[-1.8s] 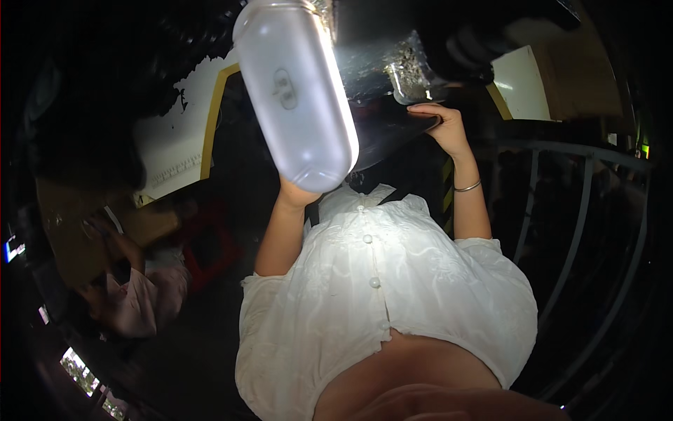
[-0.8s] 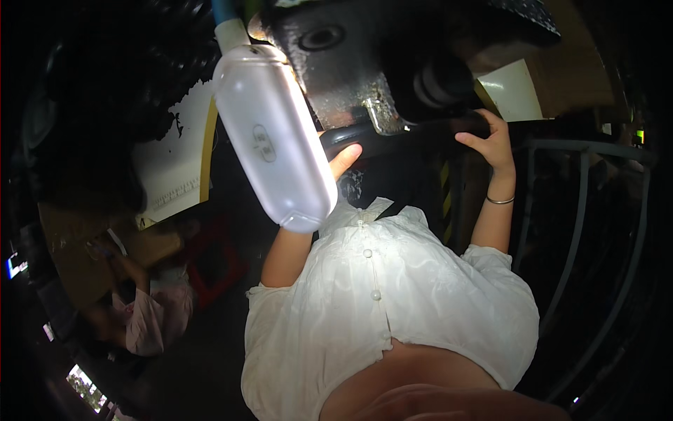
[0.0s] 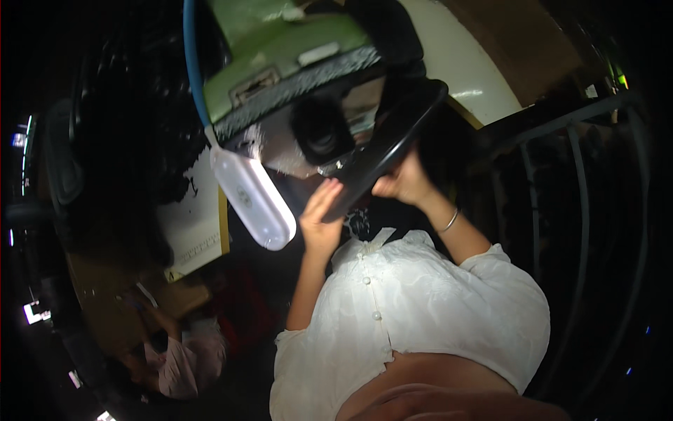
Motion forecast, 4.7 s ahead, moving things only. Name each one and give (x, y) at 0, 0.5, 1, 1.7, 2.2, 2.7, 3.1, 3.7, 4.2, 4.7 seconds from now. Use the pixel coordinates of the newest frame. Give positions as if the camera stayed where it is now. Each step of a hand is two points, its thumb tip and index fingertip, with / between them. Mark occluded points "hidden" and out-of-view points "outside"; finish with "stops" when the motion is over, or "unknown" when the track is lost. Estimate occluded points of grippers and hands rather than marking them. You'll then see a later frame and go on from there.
black shoe sole: (384, 147) (351, 29) (336, 30) (386, 20) hidden hidden hidden hidden hidden hidden
black shoe sole: (63, 153) (63, 153) (63, 153) (61, 162) (49, 212) (337, 219) (383, 183) (361, 190) (389, 159) (373, 168)
left hand: (344, 205)/(340, 183) (340, 196)/(335, 183) (318, 202)/(311, 192) (83, 163)/(61, 188) (67, 202)/(41, 220) (336, 234)/(296, 220) (388, 193)/(376, 170) (353, 188)/(344, 176) (347, 188)/(333, 175) (313, 212)/(296, 199)
right hand: (370, 191)/(398, 120) (366, 53)/(395, 24) (342, 49)/(357, 30) (385, 144)/(384, 124) (367, 155)/(361, 140) (365, 232)/(353, 206) (361, 232)/(352, 212) (385, 222)/(383, 209) (466, 131)/(467, 105) (443, 137)/(443, 113)

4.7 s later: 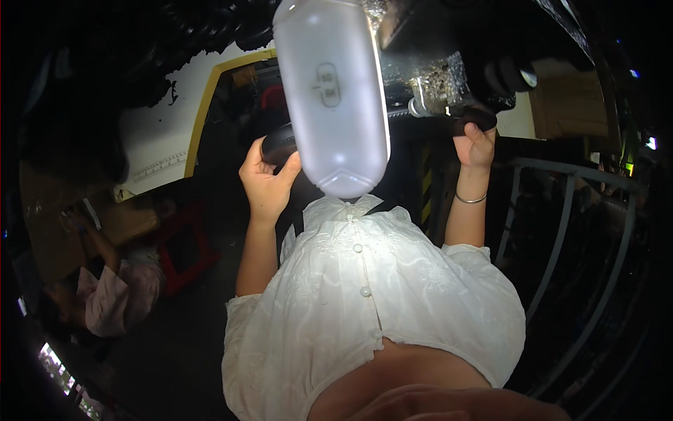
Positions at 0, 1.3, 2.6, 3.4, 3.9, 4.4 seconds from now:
black shoe sole: (393, 126) (355, 131) (383, 139) (360, 128) (330, 132) (379, 149)
left hand: (305, 154)/(290, 133) (251, 157)/(241, 147) (351, 137)/(341, 121) (272, 174)/(258, 160) (260, 184)/(252, 175) (338, 152)/(339, 137)
right hand: (470, 126)/(478, 104) (426, 127)/(430, 109) (421, 177)/(421, 163) (408, 123)/(406, 91) (348, 143)/(359, 73) (357, 159)/(383, 84)

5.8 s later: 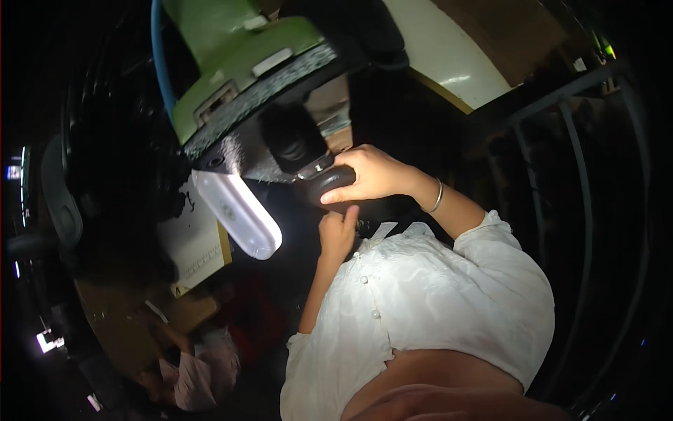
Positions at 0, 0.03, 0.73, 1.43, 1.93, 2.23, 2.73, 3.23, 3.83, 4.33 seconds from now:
black shoe sole: (332, 187) (338, 186) (334, 12) (334, 12) (334, 12) (334, 12) hidden hidden hidden hidden
black shoe sole: (61, 195) (61, 195) (53, 211) (49, 229) (338, 214) (358, 179) (365, 175) (361, 158) (321, 187) (324, 202)
left hand: (355, 209)/(345, 207) (363, 210)/(354, 208) (83, 218)/(69, 253) (60, 266)/(53, 290) (331, 237)/(296, 203) (362, 169)/(356, 164) (341, 189)/(327, 178) (325, 197)/(306, 188) (279, 249)/(260, 239) (331, 243)/(323, 235)
right hand: (334, 199)/(333, 174) (335, 198)/(335, 174) (391, 50)/(404, 40) (374, 122)/(368, 115) (358, 230)/(346, 217) (346, 235)/(341, 225) (403, 188)/(399, 179) (439, 124)/(432, 97) (371, 165)/(366, 149) (336, 189)/(322, 122)

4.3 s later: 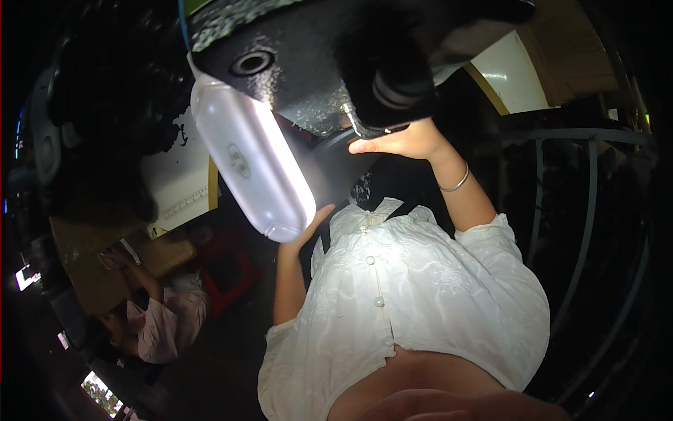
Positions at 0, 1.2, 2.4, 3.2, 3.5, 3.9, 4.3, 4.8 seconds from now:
black shoe sole: (336, 163) (403, 121) (338, 147) outside outside outside hidden hidden
black shoe sole: (44, 132) (44, 132) (44, 132) (44, 132) (40, 136) (45, 129) (48, 305) (379, 159)
left hand: (328, 207)/(321, 197) (327, 160)/(316, 152) (300, 201)/(296, 195) (234, 118)/(227, 112) (58, 161)/(55, 195) (56, 142)/(53, 155) (60, 316)/(67, 368) (387, 174)/(359, 131)
right hand: (357, 152)/(358, 75) (480, 93)/(474, 60) (344, 160)/(342, 107) (452, 1)/outside (400, 70)/(398, 42) (393, 89)/(389, 75) (382, 124)/(380, 110) (367, 197)/(361, 171)

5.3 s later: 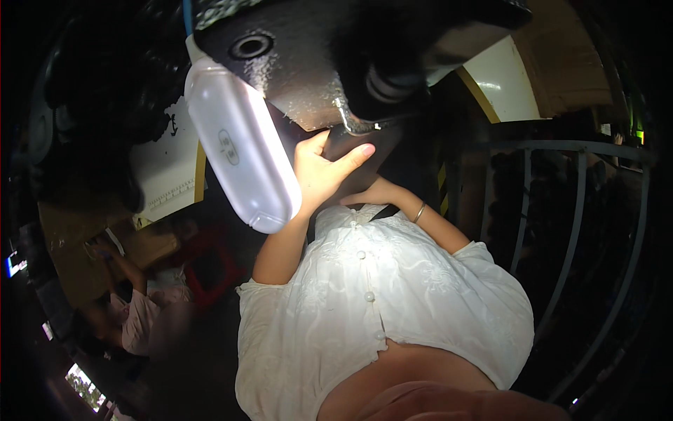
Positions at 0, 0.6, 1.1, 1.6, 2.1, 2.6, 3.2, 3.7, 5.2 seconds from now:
black shoe sole: (363, 158) (403, 134) (377, 117) (323, 147) (342, 144) (362, 151) (377, 128) (318, 152) (370, 138)
left hand: (370, 148)/(363, 136) (354, 151)/(340, 132) (312, 165)/(299, 150) (248, 198)/(234, 183) (349, 172)/(340, 154) (342, 147)/(337, 137) (312, 164)/(297, 151) (252, 195)/(237, 183) (356, 160)/(330, 159)
right hand: (344, 204)/(337, 185) (470, 137)/(474, 110) (474, 98)/(480, 73) (374, 139)/(374, 113) (345, 145)/(350, 69) (397, 190)/(393, 174) (453, 111)/(452, 77) (372, 141)/(365, 110) (403, 136)/(397, 118)

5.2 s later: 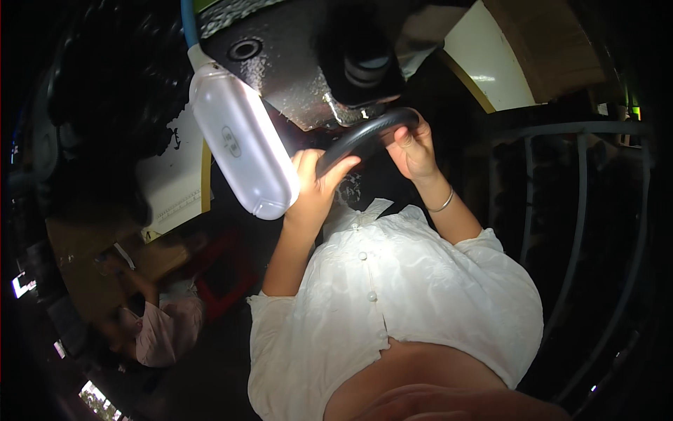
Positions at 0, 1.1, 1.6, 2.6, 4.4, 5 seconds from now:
black shoe sole: (366, 137) (345, 142) (349, 144) (381, 125) hidden hidden
left hand: (355, 159)/(330, 161) (334, 161)/(332, 152) (329, 160)/(325, 142) (300, 158)/(294, 137) unknown
right hand: (398, 132)/(392, 116) (345, 144)/(342, 125) (363, 155)/(354, 127) (435, 155)/(446, 89) (380, 138)/(386, 122) (346, 113)/(374, 93)

